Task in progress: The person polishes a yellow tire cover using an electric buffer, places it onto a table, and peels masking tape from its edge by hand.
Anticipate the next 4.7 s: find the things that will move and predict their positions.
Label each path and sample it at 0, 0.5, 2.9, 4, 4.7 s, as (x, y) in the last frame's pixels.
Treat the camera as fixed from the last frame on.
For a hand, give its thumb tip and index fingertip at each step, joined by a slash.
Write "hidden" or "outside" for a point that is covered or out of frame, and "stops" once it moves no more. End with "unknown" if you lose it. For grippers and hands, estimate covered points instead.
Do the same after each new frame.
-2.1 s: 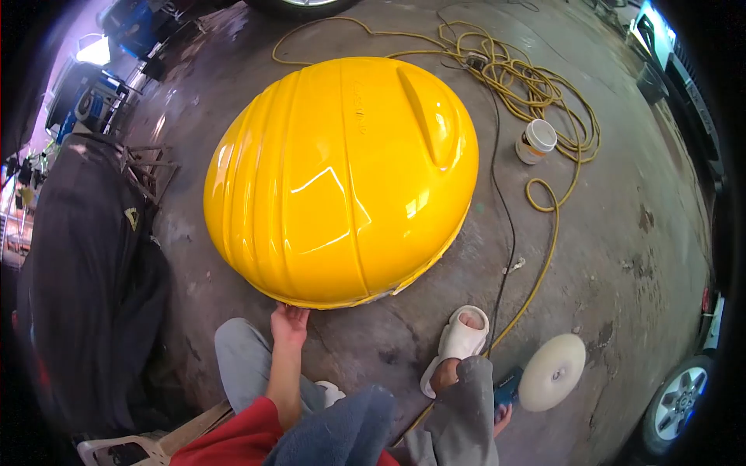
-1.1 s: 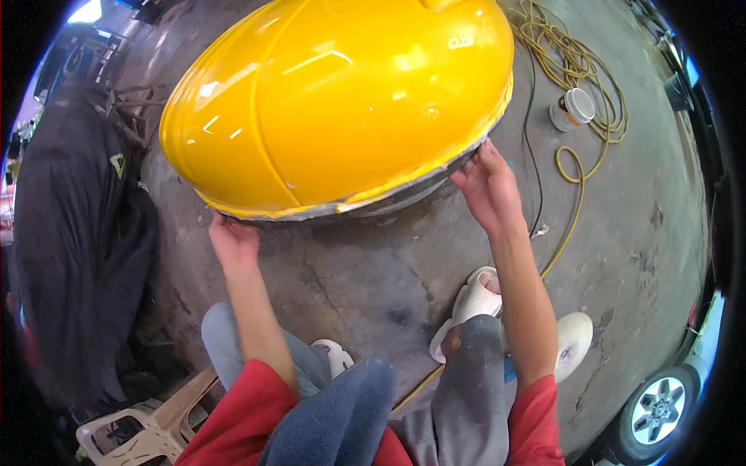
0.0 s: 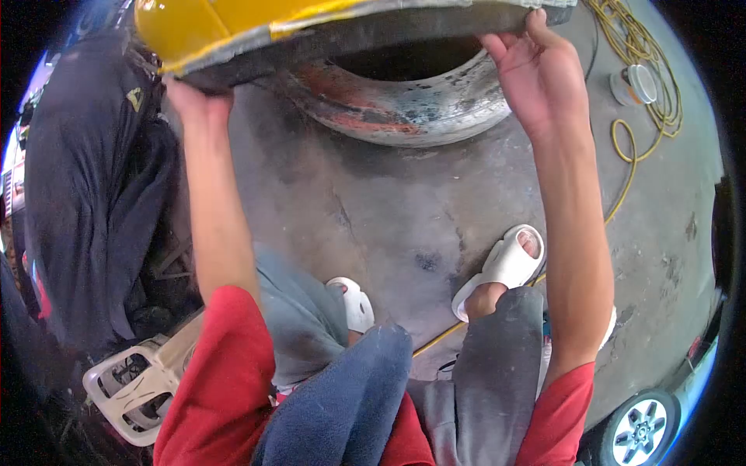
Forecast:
yellow tire cover: (338, 17) (313, 0) outside outside outside
paint-stained old tire: (390, 87) (390, 87) (494, 125) hidden hidden
left hand: (172, 57)/(191, 34) (147, 50)/(172, 22) unknown
right hand: outside outside (574, 225)/(586, 227) outside (445, 4)/(436, 18)

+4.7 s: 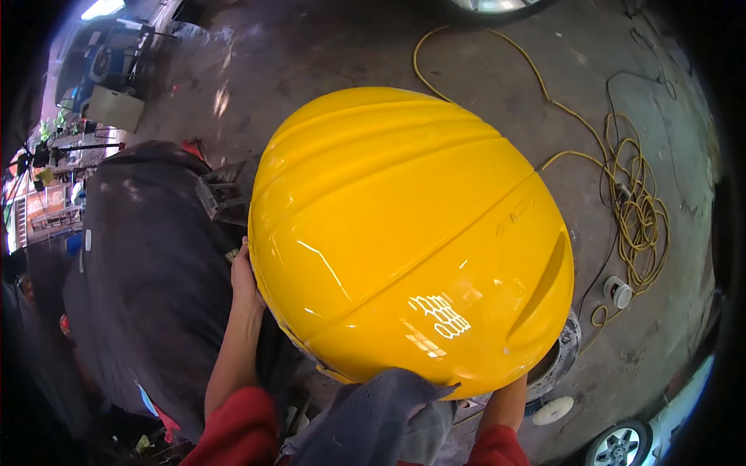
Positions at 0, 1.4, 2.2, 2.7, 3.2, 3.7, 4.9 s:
yellow tire cover: (410, 242) (123, 384) (129, 351) (135, 353) (136, 349) (130, 347) (131, 345)
left hand: (249, 237)/(266, 231) outside (162, 441)/(163, 434) (159, 434)/(161, 428) (158, 426)/(161, 422) (156, 424)/(158, 421) (169, 406)/(175, 401)
right hand: (518, 326)/(511, 320) (273, 423)/(282, 408) (126, 299)/(133, 297) (119, 292)/(125, 291) (110, 285)/(116, 283) (100, 283)/(106, 280) (151, 348)/(156, 338)

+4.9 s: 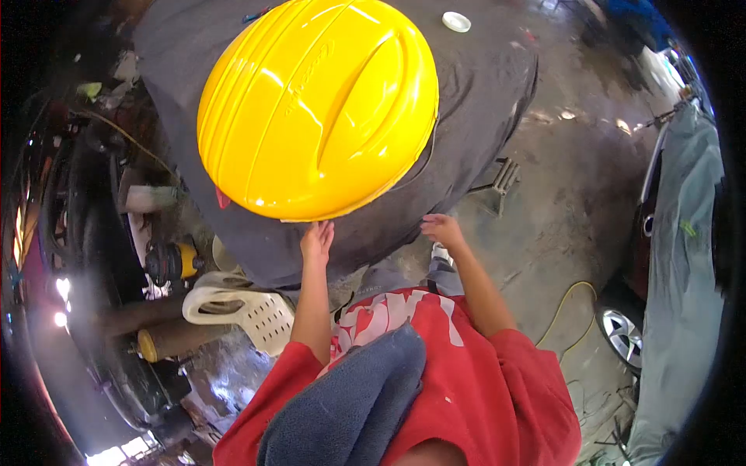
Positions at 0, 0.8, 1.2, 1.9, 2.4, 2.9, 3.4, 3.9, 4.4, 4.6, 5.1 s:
masking tape strips: (305, 220) (305, 220) (289, 227) (417, 221) (333, 220) (362, 215) (394, 205) (428, 191) (509, 163) (525, 191) (445, 165)
left hand: (314, 222)/(318, 220) (286, 216)/(288, 216) (295, 235)/(295, 232) (298, 215)/(302, 218) (342, 219)/(343, 219) (358, 234)/(361, 231) (336, 217)/(339, 218) (351, 216)/(355, 218) (395, 182)/(398, 184) (405, 178)/(408, 179) (466, 171)/(467, 173)
right hand: (426, 226)/(425, 217) (325, 231)/(329, 224) (297, 225)/(297, 230) (433, 234)/(438, 232) (366, 228)/(370, 223) (381, 215)/(381, 213) (423, 207)/(424, 205) (469, 190)/(468, 189) (538, 172)/(534, 168) (531, 188)/(524, 182) (434, 163)/(441, 159)

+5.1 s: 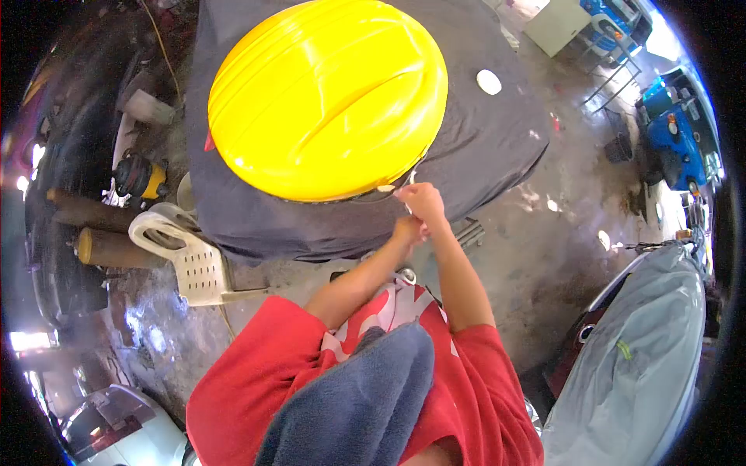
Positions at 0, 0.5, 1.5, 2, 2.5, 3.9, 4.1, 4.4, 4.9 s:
masking tape strips: (408, 200) (382, 193) (482, 188) (453, 178) (474, 190) (444, 171) (427, 170) (452, 148) (493, 128)
left hand: (425, 213)/(425, 215) (379, 213)/(379, 212) (393, 173)/(398, 177) (449, 168)/(444, 170) (440, 176)/(437, 181) (407, 192)/(405, 195) (395, 190)/(395, 191) (399, 183)/(401, 184) (409, 169)/(409, 171)
right hand: (399, 195)/(408, 194) (383, 188)/(389, 185) (492, 187)/(485, 184) (450, 162)/(444, 169) (479, 178)/(475, 169) (439, 160)/(436, 164) (420, 153)/(419, 157) (448, 137)/(444, 140) (502, 117)/(497, 117)

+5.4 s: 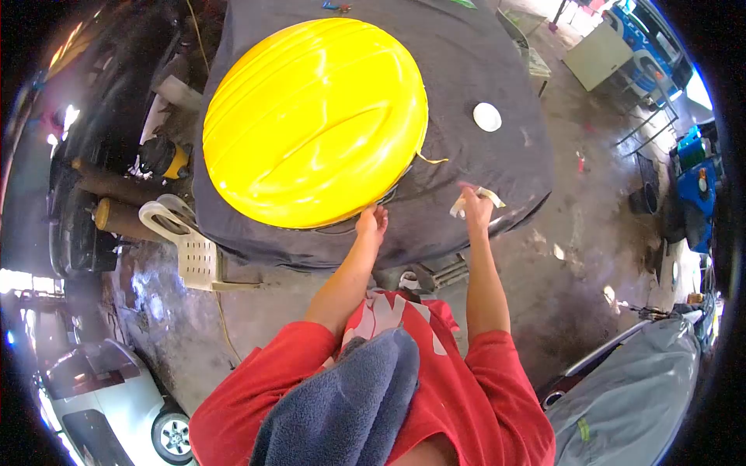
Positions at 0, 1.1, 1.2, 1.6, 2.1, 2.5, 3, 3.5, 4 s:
masking tape strips: (472, 202) (381, 213) (377, 217) (374, 218) (383, 213) (368, 229) (332, 246) (328, 278) (343, 263)
left hand: (372, 205)/(375, 205) (322, 245)/(324, 247) (321, 249)/(322, 250) (292, 262)/(294, 262) (284, 295)/(284, 294) (296, 264)/(298, 263) (327, 235)/(340, 250) (346, 253)/(356, 268) (358, 241)/(360, 252)
right hand: (467, 187)/(465, 186) (378, 208)/(378, 208) (375, 209)/(375, 210) (378, 204)/(380, 205) (387, 200)/(385, 203) (362, 227)/(363, 230) (326, 260)/(332, 244) (343, 276)/(342, 272) (394, 189)/(394, 190)

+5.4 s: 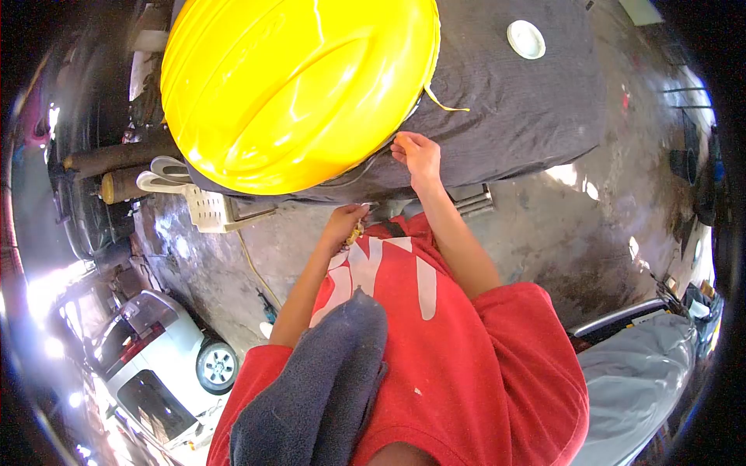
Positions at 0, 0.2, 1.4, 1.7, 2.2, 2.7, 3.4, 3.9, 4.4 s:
masking tape strips: (354, 232) (356, 233) (353, 241) (344, 240) (323, 235) (319, 231) (291, 247) (285, 249) (285, 249)
left hand: (367, 206)/(368, 216) (370, 207)/(371, 218) (366, 213)/(366, 223) (355, 214)/(356, 224) (338, 212)/(340, 221) (328, 209)/(330, 217) (308, 231)/(307, 237) (302, 234)/(300, 239) (303, 236)/(300, 241)
right hand: (402, 133)/(397, 134) (400, 135)/(395, 137) (395, 141)/(399, 138) (390, 147)/(393, 146) (351, 190)/(355, 187) (352, 202)/(356, 197) (365, 168)/(368, 164) stops

